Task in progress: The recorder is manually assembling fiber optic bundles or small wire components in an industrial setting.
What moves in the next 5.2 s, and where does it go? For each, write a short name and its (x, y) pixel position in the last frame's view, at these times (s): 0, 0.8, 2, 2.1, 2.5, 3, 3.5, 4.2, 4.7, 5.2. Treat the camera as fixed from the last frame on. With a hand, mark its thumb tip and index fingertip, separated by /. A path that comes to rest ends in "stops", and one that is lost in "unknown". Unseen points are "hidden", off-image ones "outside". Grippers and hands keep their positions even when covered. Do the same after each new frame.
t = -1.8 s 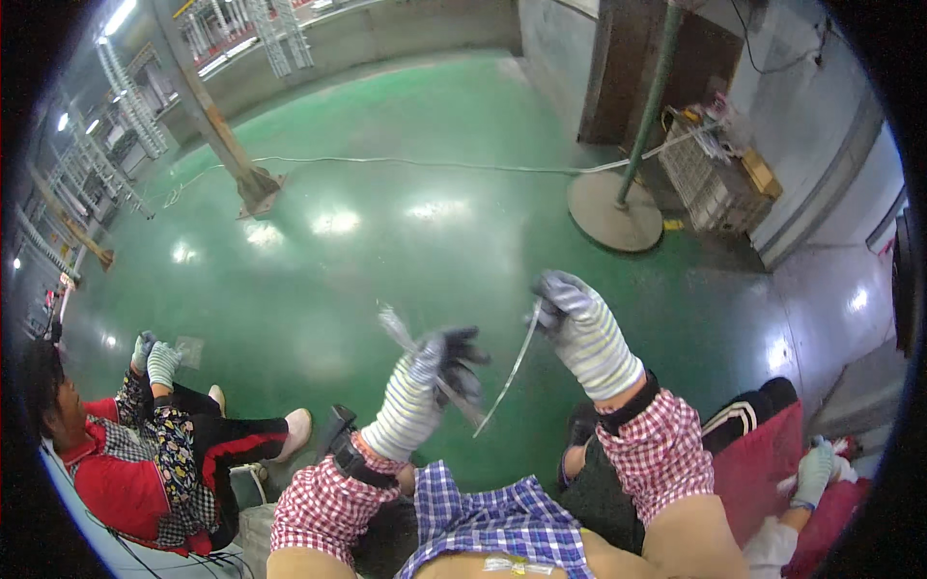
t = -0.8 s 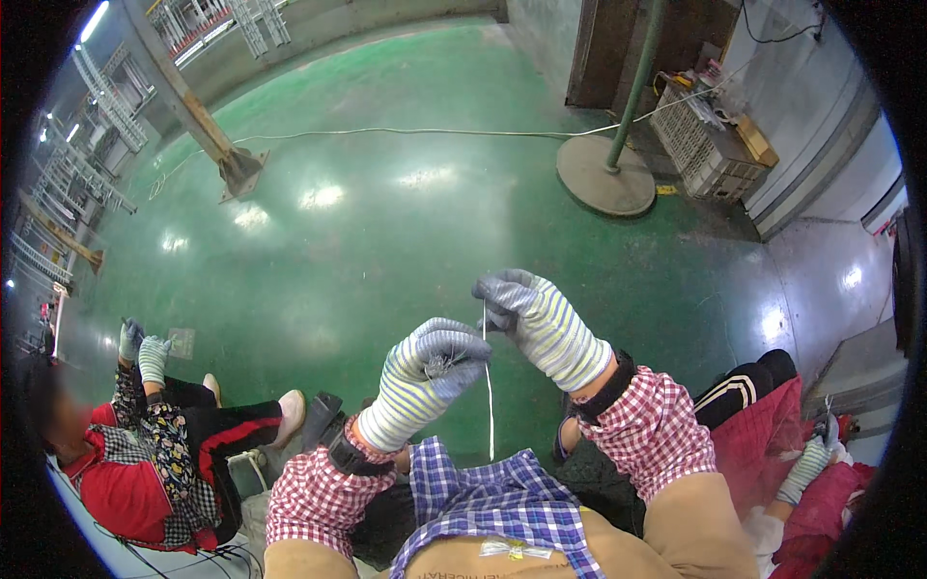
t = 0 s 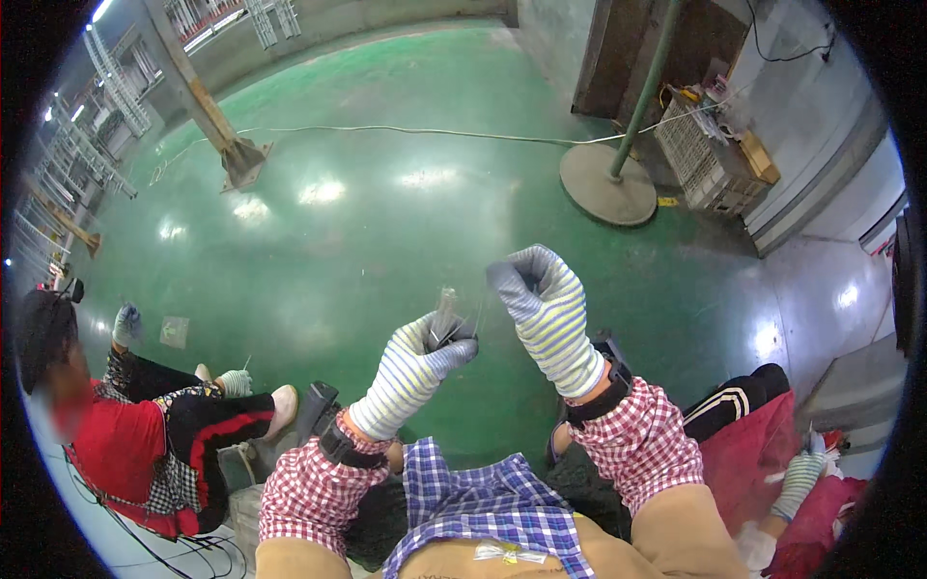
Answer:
bundle of thin silver wires: (442, 321) (435, 306) (433, 310) (437, 305) (425, 297) (427, 298) (453, 289) (471, 293) (467, 296) (421, 317)
thin twisted silver wire strand: (481, 310) (482, 288) (481, 284) (479, 284) (481, 282) (486, 279) (489, 253) (495, 249) (488, 252) (479, 267)
left hand: (471, 340)/(465, 336) (462, 327)/(463, 319) (461, 326)/(463, 320) (461, 326)/(465, 317) (456, 315)/(458, 307) (458, 307)/(456, 304) (450, 287)/(448, 262) (456, 278)/(456, 260) (451, 279)/(454, 266) (440, 291)/(460, 296)
right hand: (492, 271)/(502, 277) (476, 306)/(473, 305) (468, 316)/(469, 305) (465, 314)/(463, 306) (471, 298)/(467, 301) (469, 298)/(468, 302) (476, 258)/(471, 262) (480, 255)/(477, 252) (474, 260)/(471, 260) (465, 280)/(464, 284)

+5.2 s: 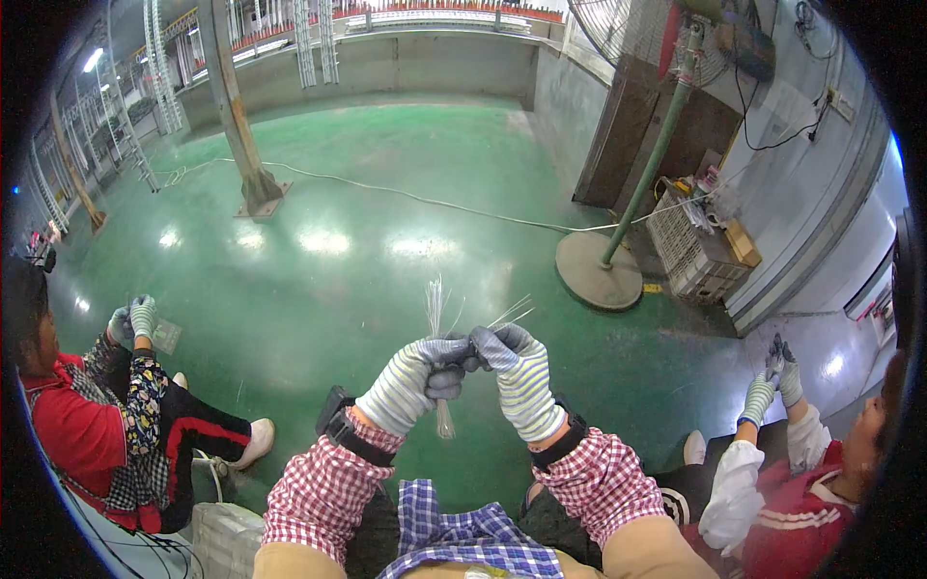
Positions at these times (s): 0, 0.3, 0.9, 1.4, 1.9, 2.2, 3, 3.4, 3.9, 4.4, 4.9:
bundle of thin silver wires: (439, 362) (470, 359) (454, 349) (447, 362) (445, 372) (465, 368) (441, 377) (459, 365) (465, 369) (460, 365) (444, 370)
left hand: (459, 342)/(473, 349) (459, 352)/(462, 338) (465, 345)/(461, 338) (481, 358)/(485, 368) (468, 356)/(479, 366) (457, 358)/(459, 347) (460, 355)/(471, 366) (464, 356)/(459, 353) (457, 368)/(460, 350) (467, 363)/(462, 358) (473, 355)/(474, 370)
right hand: (479, 336)/(476, 340) (478, 334)/(478, 337) (490, 331)/(491, 335) (501, 327)/(504, 336) (502, 327)/(508, 337) (502, 324)/(508, 333) (513, 318)/(514, 329) (513, 320)/(514, 327) (516, 315)/(521, 330) (524, 314)/(526, 323) (526, 310)/(533, 324)

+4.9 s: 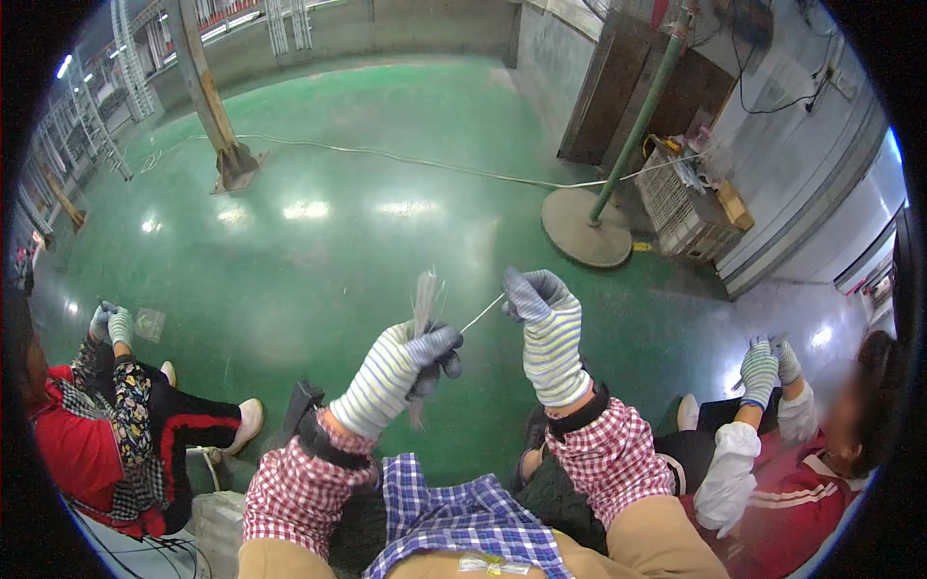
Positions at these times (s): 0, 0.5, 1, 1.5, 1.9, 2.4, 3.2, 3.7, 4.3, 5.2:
bundle of thin silver wires: (420, 347) (419, 355) (445, 338) (453, 345) (446, 354) (481, 337) (458, 317) (309, 350) (262, 561) (230, 438)
thin twisted silver wire strand: (479, 314) (480, 317) (481, 325) (487, 318) (505, 322) (501, 313) (496, 305) (351, 325) hidden hidden
left hand: (451, 330)/(453, 345) (449, 332)/(453, 348) (463, 347)/(453, 344) (452, 347)/(447, 333) (475, 336)/(478, 361) (463, 350)/(463, 332) (460, 333)/(451, 320) (320, 368)/(318, 352) (262, 551)/(267, 551) (210, 416)/(228, 407)
right hand: (508, 278)/(516, 293) (505, 281)/(515, 292) (502, 286)/(514, 296) (511, 284)/(519, 295) (551, 284)/(546, 283) (542, 278)/(542, 287) (549, 278)/(536, 270) (573, 274)/(560, 249) (512, 291)/(501, 277) (468, 344)/(460, 332)

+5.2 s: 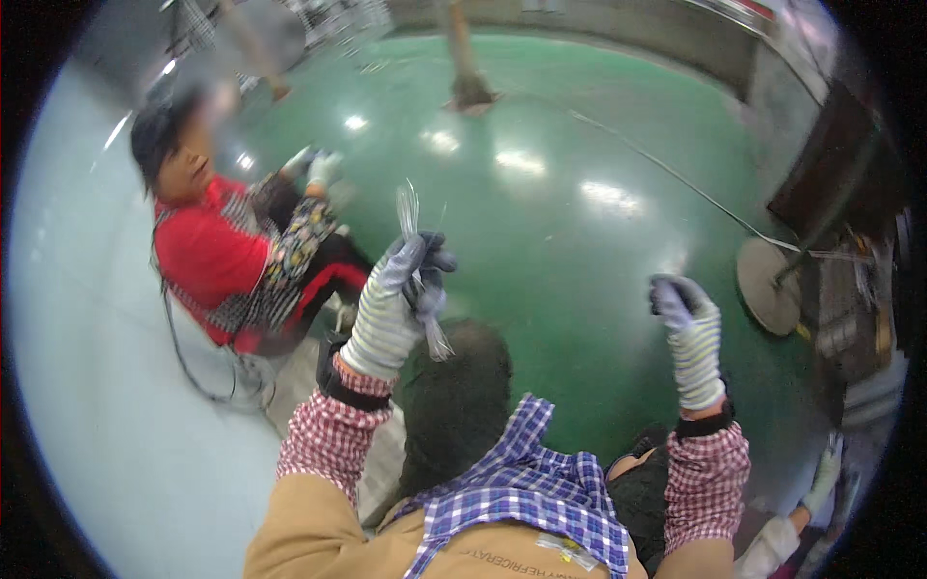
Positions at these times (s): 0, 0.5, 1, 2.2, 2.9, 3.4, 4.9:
bundle of thin silver wires: (422, 275) (606, 292) (626, 279) (632, 304) (660, 330) (647, 326) (635, 304)
left hand: (416, 248)/(435, 250) (600, 264)/(620, 266) (625, 285)/(638, 289) (633, 319)/(637, 316) (649, 347)/(645, 352) (644, 352)/(630, 345) (639, 328)/(646, 319)
right hand: (661, 290)/(655, 282) (616, 353)/(609, 355) (634, 339)/(617, 347) (638, 344)/(642, 325) (676, 319)/(662, 318) (648, 347)/(649, 338) (631, 349)/(640, 336)

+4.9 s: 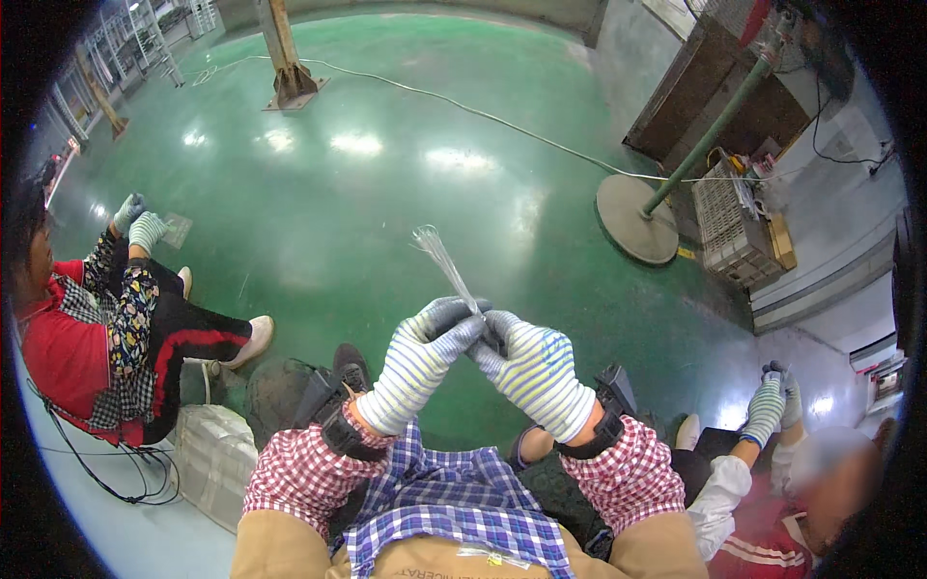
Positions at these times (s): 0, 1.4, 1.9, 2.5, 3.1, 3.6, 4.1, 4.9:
bundle of thin silver wires: (465, 294) (502, 167) (496, 172) (498, 163) (482, 187) (510, 205) (499, 250) hidden
left hand: (475, 325)/(483, 308) (481, 215)/(489, 206) (482, 199)/(489, 192) (485, 204)/(490, 196) (492, 222)/(489, 193) (497, 236)/(499, 207) (490, 265)/(494, 238) (511, 293)/(527, 273)
right hand: (473, 348)/(482, 327) (507, 197)/(510, 194) (488, 186)/(489, 186) (486, 194)/(491, 194) (482, 203)/(485, 189) (510, 225)/(511, 199) (513, 254)/(515, 242) (557, 245)/(557, 248)

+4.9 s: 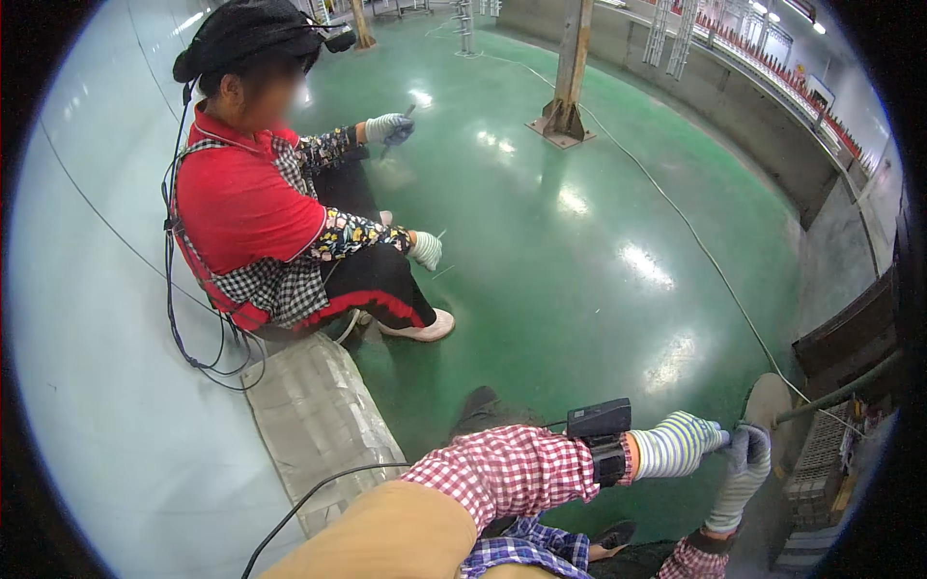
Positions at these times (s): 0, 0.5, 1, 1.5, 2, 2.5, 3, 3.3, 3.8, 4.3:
bundle of thin silver wires: hidden hidden (710, 443) (702, 447) (718, 442) (721, 442) (721, 444) (733, 441) (730, 440) (735, 449)
left hand: (699, 450)/(715, 442) (717, 441)/(730, 427) (717, 465)/(729, 442) (702, 457)/(708, 446) (701, 463)/(703, 456) (701, 463)/(697, 455) (701, 461)/(699, 445) (711, 460)/(710, 448) (711, 464)/(714, 448) (720, 462)/(716, 450)
right hand: (744, 432)/(741, 434) (751, 425)/(742, 419) (742, 431)/(731, 425) (731, 450)/(727, 436) (727, 451)/(722, 442) (750, 442)/(746, 432) (751, 447)/(742, 445) (754, 447)/(750, 443) (751, 446)/(744, 442) (756, 450)/(749, 453)

